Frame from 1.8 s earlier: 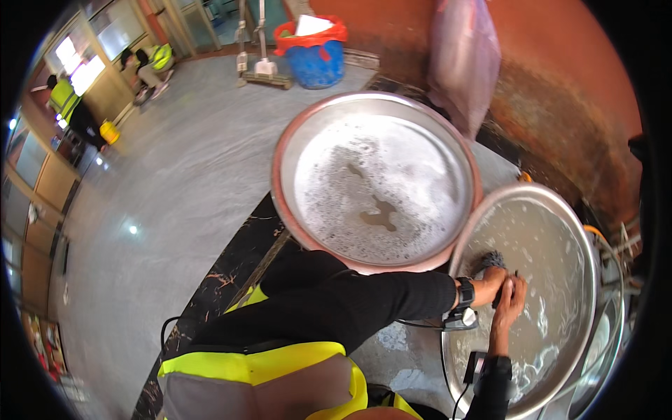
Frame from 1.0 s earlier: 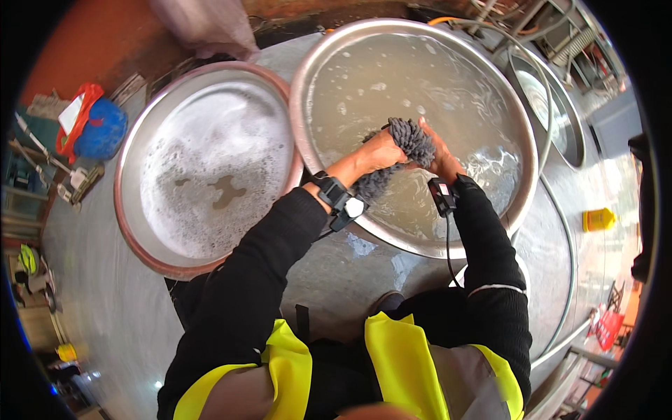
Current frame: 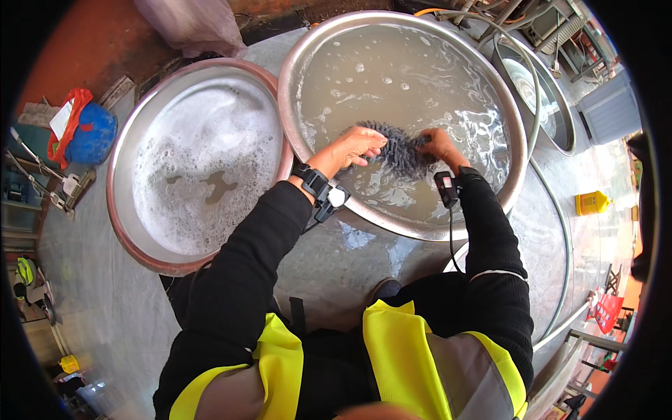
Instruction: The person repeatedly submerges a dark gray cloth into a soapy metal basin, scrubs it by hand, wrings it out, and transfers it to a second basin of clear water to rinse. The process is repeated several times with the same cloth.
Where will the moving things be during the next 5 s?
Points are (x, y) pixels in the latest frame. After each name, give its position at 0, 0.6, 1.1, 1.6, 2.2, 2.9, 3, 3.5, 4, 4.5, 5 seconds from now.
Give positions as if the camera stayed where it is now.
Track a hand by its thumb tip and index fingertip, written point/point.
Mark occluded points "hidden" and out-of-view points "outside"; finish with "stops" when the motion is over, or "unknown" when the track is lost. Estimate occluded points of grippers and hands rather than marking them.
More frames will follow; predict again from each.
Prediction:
dark gray shaggy mop cloth: (391, 148) (388, 99) (353, 116) (355, 125) (352, 127) (370, 134) (377, 129) (368, 141) (383, 120) (352, 122) (355, 125)
left hand: (385, 141)/(383, 142) (332, 107)/(387, 107) (328, 95)/(348, 95) (369, 114)/(381, 119) (366, 109)/(383, 118) (365, 112)/(374, 115) (363, 108)/(368, 114) (367, 124)/(362, 129) (381, 104)/(387, 104) (339, 103)/(349, 106) (373, 119)/(378, 121)
right hand: (418, 150)/(418, 138) (435, 77)/(413, 72) (394, 102)/(376, 94) (377, 112)/(381, 107) (372, 117)/(376, 119) (388, 108)/(392, 110) (414, 102)/(417, 105) (399, 164)/(388, 154) (394, 121)/(377, 119) (364, 132)/(369, 114) (374, 106)/(371, 111)

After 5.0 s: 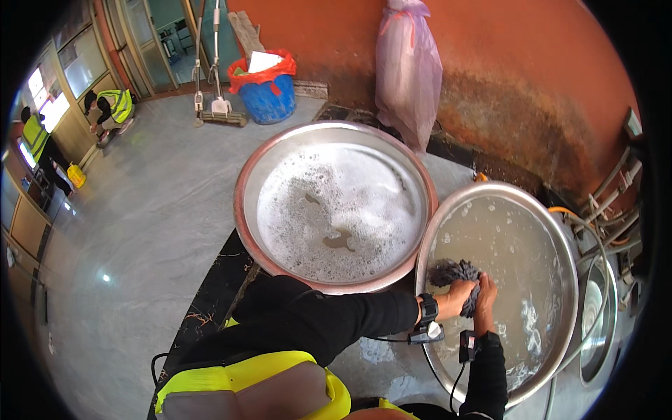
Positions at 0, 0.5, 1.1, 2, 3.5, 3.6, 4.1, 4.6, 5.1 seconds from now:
dark gray shaggy mop cloth: (461, 276) (456, 269) (462, 285) (470, 288) (452, 271) (452, 275) (458, 292) (473, 288) (460, 272)
left hand: (476, 280)/(477, 285) (474, 269)/(477, 280) (465, 272)/(462, 279) (483, 277)/(487, 279) (467, 277)/(469, 286) (466, 275)/(473, 279) (462, 286)/(457, 281) (471, 262)/(473, 265) (466, 258)/(475, 270)
right hand: (483, 272)/(478, 274) (469, 281)/(472, 282) (477, 315)/(487, 294) (493, 295)/(482, 288) (455, 284)/(460, 284) (467, 277)/(469, 277) (474, 322)/(478, 306) (497, 307)/(498, 299) (458, 281)/(471, 267)

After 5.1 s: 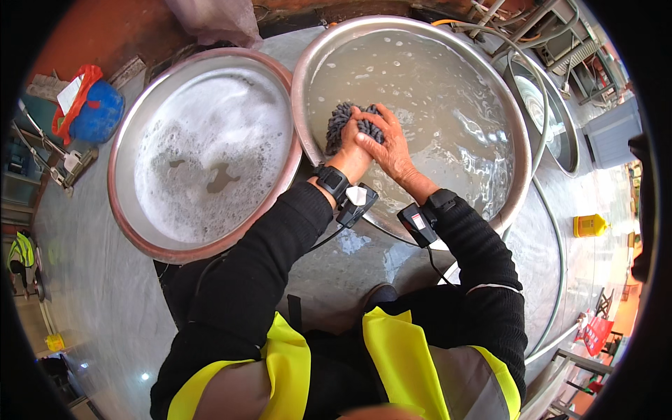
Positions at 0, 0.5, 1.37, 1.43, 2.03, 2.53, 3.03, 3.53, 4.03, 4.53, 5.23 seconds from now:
dark gray shaggy mop cloth: (355, 125) (368, 133) (382, 143) (384, 145) (404, 108) (388, 115) (387, 113) (382, 117) (362, 123) (365, 124) (391, 143)
left hand: (354, 107)/(373, 114) (370, 118)/(382, 120) (380, 138)/(374, 145) (378, 142)/(371, 147) (375, 157)/(360, 109) (363, 107)/(364, 91) (368, 102)/(380, 92) (359, 94)/(350, 96) (364, 118)/(357, 114) (358, 103)/(350, 99) (379, 130)/(365, 112)
right hand: (357, 136)/(363, 113) (385, 115)/(390, 116) (410, 158)/(405, 138) (414, 164)/(406, 144) (437, 99)/(430, 77) (432, 114)/(423, 99) (424, 112)/(405, 105) (404, 113)/(405, 99) (360, 120)/(368, 116) (364, 132)/(369, 120) (414, 133)/(417, 134)

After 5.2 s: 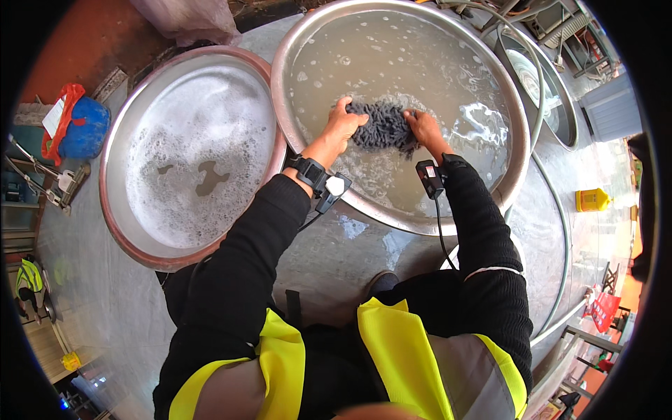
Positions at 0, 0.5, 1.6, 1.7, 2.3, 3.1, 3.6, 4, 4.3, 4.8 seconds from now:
dark gray shaggy mop cloth: (381, 126) (391, 118) (379, 126) (381, 128) (377, 88) (379, 98) (375, 110) (371, 118) (358, 107) (364, 117)
left hand: (367, 113)/(351, 96) (364, 132)/(355, 98) (354, 156)/(360, 132) (354, 152)/(360, 127) (356, 98)/(353, 85) (348, 96)/(359, 93) (340, 82)/(371, 88) (343, 86)/(358, 93) (326, 82)/(326, 84) (356, 92)/(362, 95)
right hand: (405, 113)/(409, 114) (400, 82)/(406, 90) (425, 141)/(422, 121) (425, 135)/(421, 120) (431, 69)/(418, 48) (417, 91)/(403, 82) (394, 100)/(377, 91) (392, 110)/(374, 101) (375, 112)/(375, 83) (368, 93)/(369, 90)

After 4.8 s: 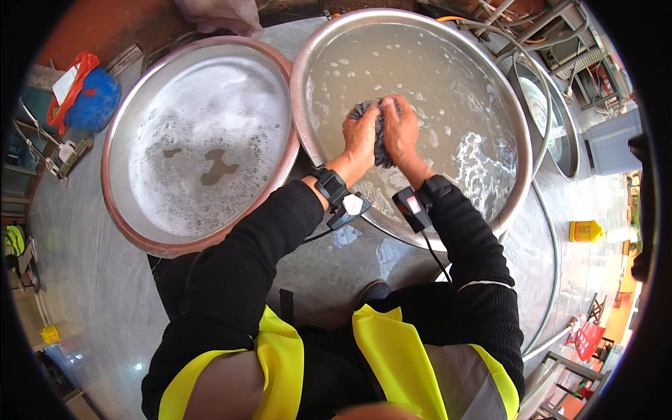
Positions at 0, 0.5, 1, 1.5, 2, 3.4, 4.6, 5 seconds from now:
dark gray shaggy mop cloth: (378, 128) (367, 121) (396, 142) (410, 139) (377, 133) (382, 127) (380, 123) (377, 129)
left hand: (375, 102)/(380, 107) (361, 97)/(367, 106) (385, 128)/(377, 116) (367, 157)/(369, 135) (370, 113)/(372, 95) (379, 93)/(379, 73) (366, 81)/(377, 77) (379, 86)/(392, 84)
right hand: (386, 105)/(387, 102) (366, 132)/(370, 126) (420, 128)/(417, 128) (424, 113)/(428, 128) (407, 102)/(407, 82) (413, 102)/(411, 71) (420, 96)/(403, 80) (421, 106)/(400, 72)

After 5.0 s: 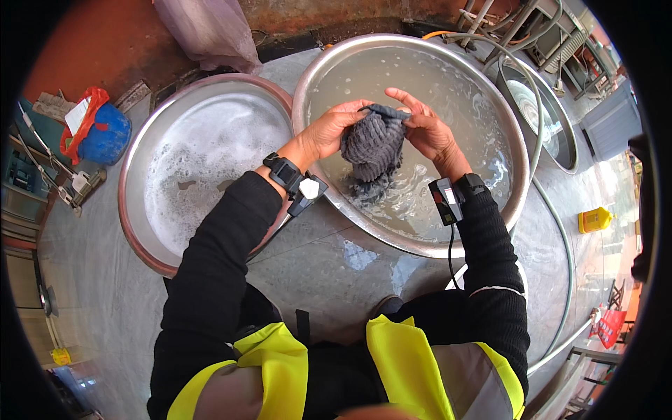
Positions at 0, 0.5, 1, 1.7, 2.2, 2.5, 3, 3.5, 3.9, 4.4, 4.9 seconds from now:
dark gray shaggy mop cloth: (373, 149) (366, 154) (372, 154) (395, 167) (380, 174) (382, 175) (385, 161) (364, 174) (362, 155) (376, 159) (381, 155)
left hand: (369, 110)/(381, 106) (372, 113)/(377, 109) (374, 137)/(370, 119) (365, 169)/(380, 155) (357, 176)/(365, 166) (362, 175)/(365, 163) (369, 141)/(361, 143) (357, 139)/(357, 127) (367, 125)/(370, 114) (370, 139)/(365, 115) (356, 125)/(366, 119)
right hand: (409, 123)/(387, 94) (399, 116)/(390, 121) (385, 149)/(380, 108) (440, 175)/(440, 149) (402, 165)/(400, 142) (404, 184)/(400, 179) (403, 163)/(388, 148) (382, 168)/(381, 157) (371, 158)/(376, 124) (389, 136)/(384, 121) (401, 137)/(397, 121)

